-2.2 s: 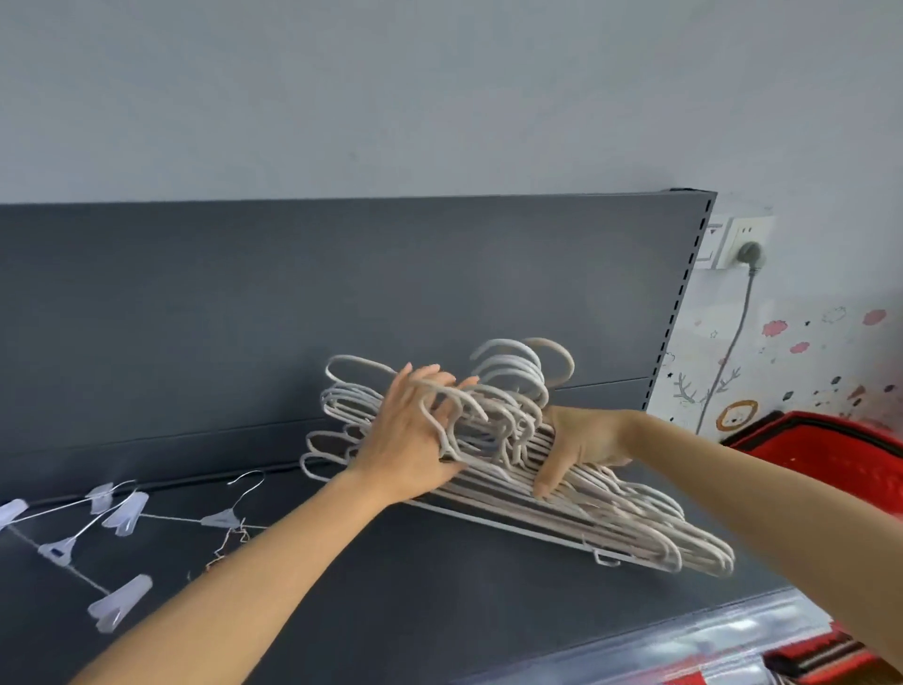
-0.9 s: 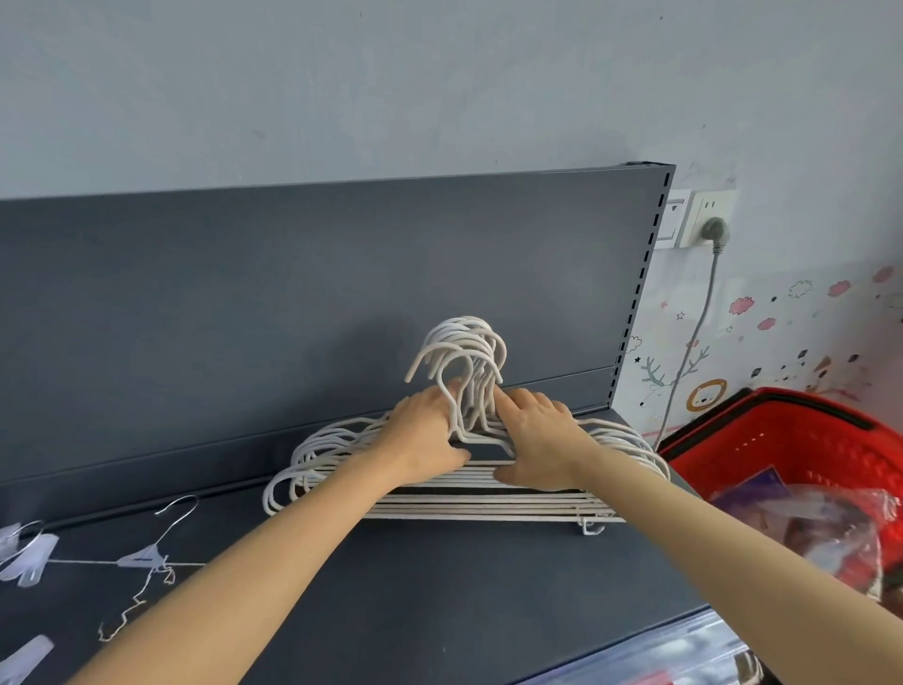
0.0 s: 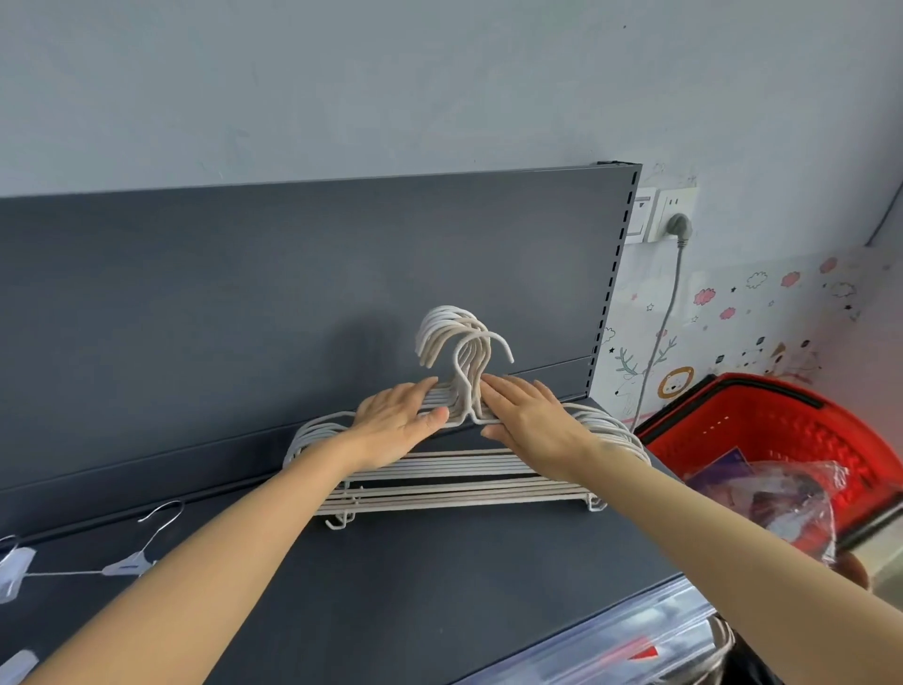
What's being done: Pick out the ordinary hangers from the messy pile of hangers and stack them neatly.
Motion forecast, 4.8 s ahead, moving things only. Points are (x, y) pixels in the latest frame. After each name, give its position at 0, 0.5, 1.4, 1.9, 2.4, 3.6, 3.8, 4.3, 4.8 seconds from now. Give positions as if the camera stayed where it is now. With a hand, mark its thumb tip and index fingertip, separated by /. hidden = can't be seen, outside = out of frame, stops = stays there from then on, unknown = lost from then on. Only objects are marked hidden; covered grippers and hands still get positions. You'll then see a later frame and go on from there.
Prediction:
single white hanger: (468, 459) (467, 462) (491, 468) (512, 468) (672, 529) (656, 385) (628, 388) (482, 463) (464, 464)
left hand: (445, 407)/(433, 377) (444, 409)/(439, 374) (451, 423)/(439, 381) (453, 432)/(435, 373) (451, 431)/(435, 372) (441, 435)/(436, 370) (443, 434)/(440, 369) (433, 418)/(425, 375) (439, 472)/(415, 374)
right hand: (481, 428)/(475, 378) (515, 428)/(508, 426) (514, 435)/(513, 427) (503, 439)/(509, 432) (652, 415)/(653, 390) (719, 357)/(709, 359) (690, 356)/(680, 365) (473, 425)/(494, 429) (471, 453)/(486, 374)

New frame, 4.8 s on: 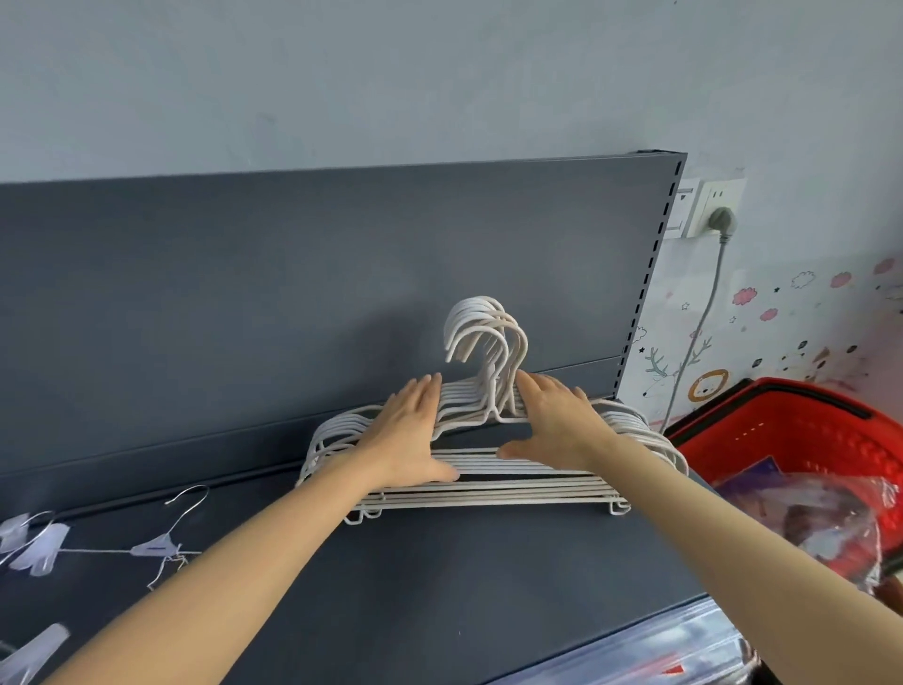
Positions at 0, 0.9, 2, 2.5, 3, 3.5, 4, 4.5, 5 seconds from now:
stack of white and beige hangers: (487, 449) (491, 428) outside outside outside outside outside outside outside
left hand: (460, 470)/(438, 369) (379, 405)/(400, 395) unknown
right hand: (494, 453)/(512, 371) (555, 395)/(523, 377) outside outside outside outside outside outside outside

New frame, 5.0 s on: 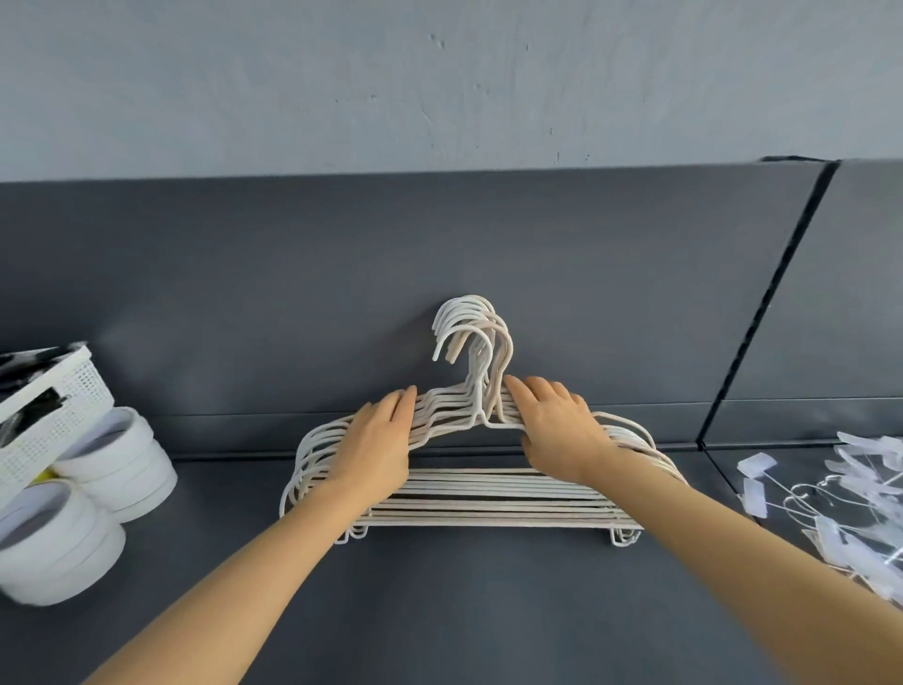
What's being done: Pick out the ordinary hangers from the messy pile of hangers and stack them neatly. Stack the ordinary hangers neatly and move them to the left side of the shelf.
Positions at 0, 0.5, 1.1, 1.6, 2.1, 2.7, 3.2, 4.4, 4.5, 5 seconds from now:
stack of white and beige hangers: (477, 463) (475, 465) (478, 468) (593, 467) stops
left hand: (399, 444)/(407, 378) (407, 458)/(403, 382) (422, 464)/(395, 383) (455, 484)/(455, 407) (682, 559)/(684, 479) outside outside outside outside outside
right hand: (528, 436)/(505, 375) (511, 451)/(498, 372) (504, 458)/(508, 374) (527, 467)/(548, 387) (763, 541)/(776, 500) outside outside outside outside outside

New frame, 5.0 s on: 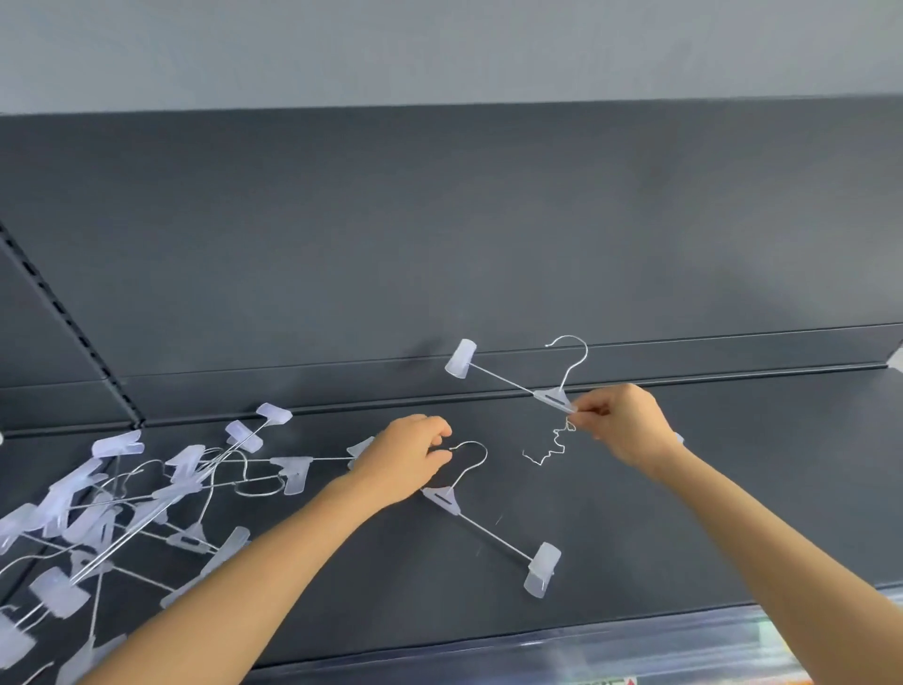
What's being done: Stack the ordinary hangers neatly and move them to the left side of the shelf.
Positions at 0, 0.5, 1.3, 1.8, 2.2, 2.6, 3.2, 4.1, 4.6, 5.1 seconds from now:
wire hanger with translucent clips: (555, 398) (500, 440) (453, 454) (455, 442) (462, 439) (469, 439) (470, 419) (495, 401) (520, 450) (520, 445)
wire hanger with translucent clips: (443, 499) (450, 495) (445, 483) (453, 467) (462, 457) (467, 468) (456, 466) (473, 442) (498, 481) (510, 478)
wire hanger with translucent clips: (268, 463) (268, 463) (268, 463) (268, 463) (302, 432) (291, 444) (278, 418) (326, 391) (391, 464) (425, 469)
left hand: (445, 446)/(447, 429) (425, 481)/(408, 478) (327, 458)/(326, 444) (312, 484)/(315, 447) (323, 450)/(322, 439) (290, 448)/(308, 449) (285, 419)/(302, 427) (332, 366)/(346, 376) (395, 439)/(402, 443) (421, 461)/(428, 451)
right hand: (578, 417)/(578, 431) (518, 451)/(533, 470) (459, 473)/(481, 483) (462, 472)/(477, 465) (472, 462)/(483, 454) (474, 455)/(494, 469) (461, 461)/(481, 447) (474, 449)/(496, 442) (499, 480)/(525, 490) (525, 475)/(534, 486)

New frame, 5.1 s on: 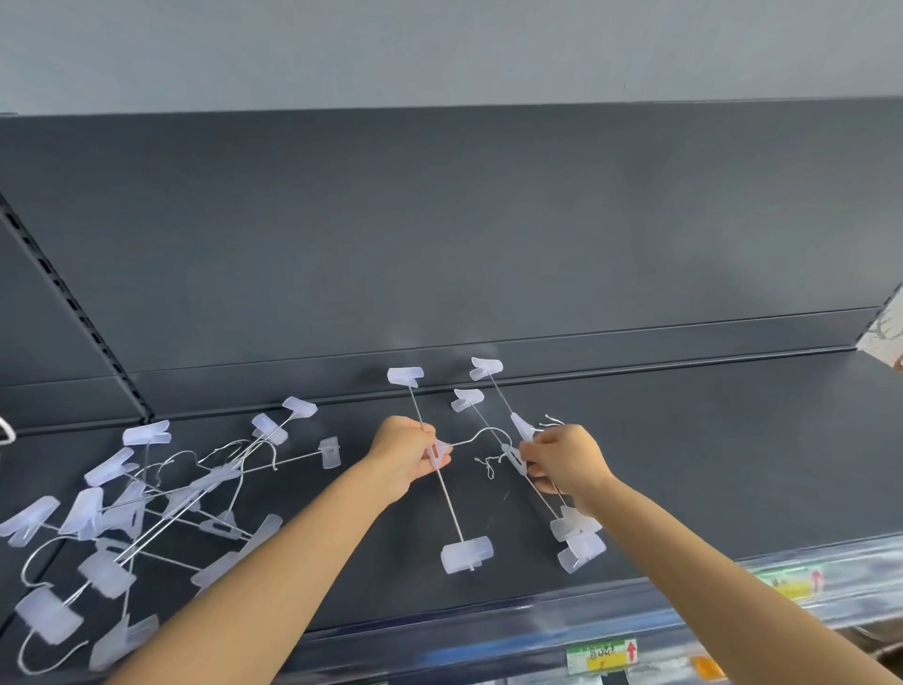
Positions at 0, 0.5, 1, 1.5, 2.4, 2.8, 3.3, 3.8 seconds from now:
wire hanger with translucent clips: (523, 427) (547, 407) (571, 378) (561, 406) (518, 410) (502, 423) (465, 449) (467, 458)
wire hanger with translucent clips: (436, 451) (461, 443) (475, 375) (504, 454) (490, 463) (482, 462) (477, 450) (489, 459)
left hand: (430, 445)/(437, 435) (451, 436)/(458, 426) (486, 364)/(498, 368) (498, 476)/(508, 483) (486, 495)/(494, 495) (459, 469)/(493, 445) (400, 452)/(416, 447) (325, 444)/(338, 428)
right hand: (529, 454)/(539, 463) (555, 432)/(576, 450) (571, 403)/(576, 422) (569, 427)/(589, 447) (532, 434)/(559, 445) (518, 447)/(541, 454) (483, 471)/(484, 478) (384, 460)/(395, 443)

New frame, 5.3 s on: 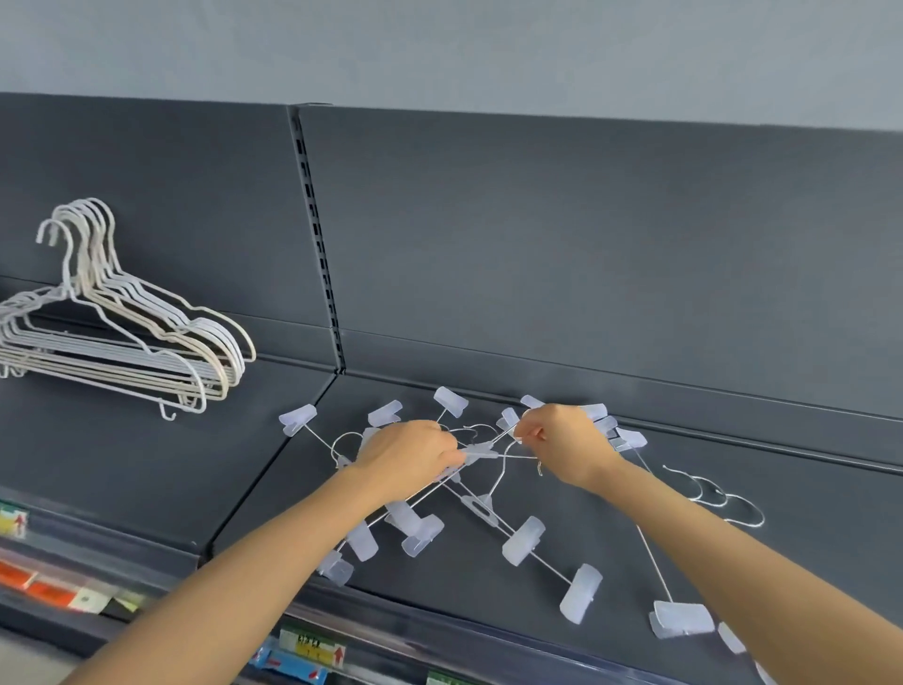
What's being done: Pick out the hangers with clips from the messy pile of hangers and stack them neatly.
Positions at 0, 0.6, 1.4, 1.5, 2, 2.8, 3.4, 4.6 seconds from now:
wire hanger with translucent clips: (477, 452) (480, 449) (470, 466) (470, 465) (490, 472) (508, 473) (510, 444) (388, 409)
wire hanger with translucent clips: (449, 469) (449, 469) (449, 469) (449, 469) (466, 474) (473, 478) (470, 475) (409, 482)
left hand: (449, 450)/(430, 468) (457, 439)/(435, 468) (456, 460)/(435, 480) (457, 459)/(449, 481) (481, 463)/(471, 475) (500, 466)/(492, 478) (505, 442)/(493, 449) (365, 416)/(359, 431)
right hand: (539, 430)/(530, 444) (583, 450)/(584, 451) (560, 472)/(593, 493) (575, 448)/(589, 469) (545, 446)/(541, 456) (553, 474)/(547, 472) (572, 492)/(563, 490) (506, 440)/(503, 460)

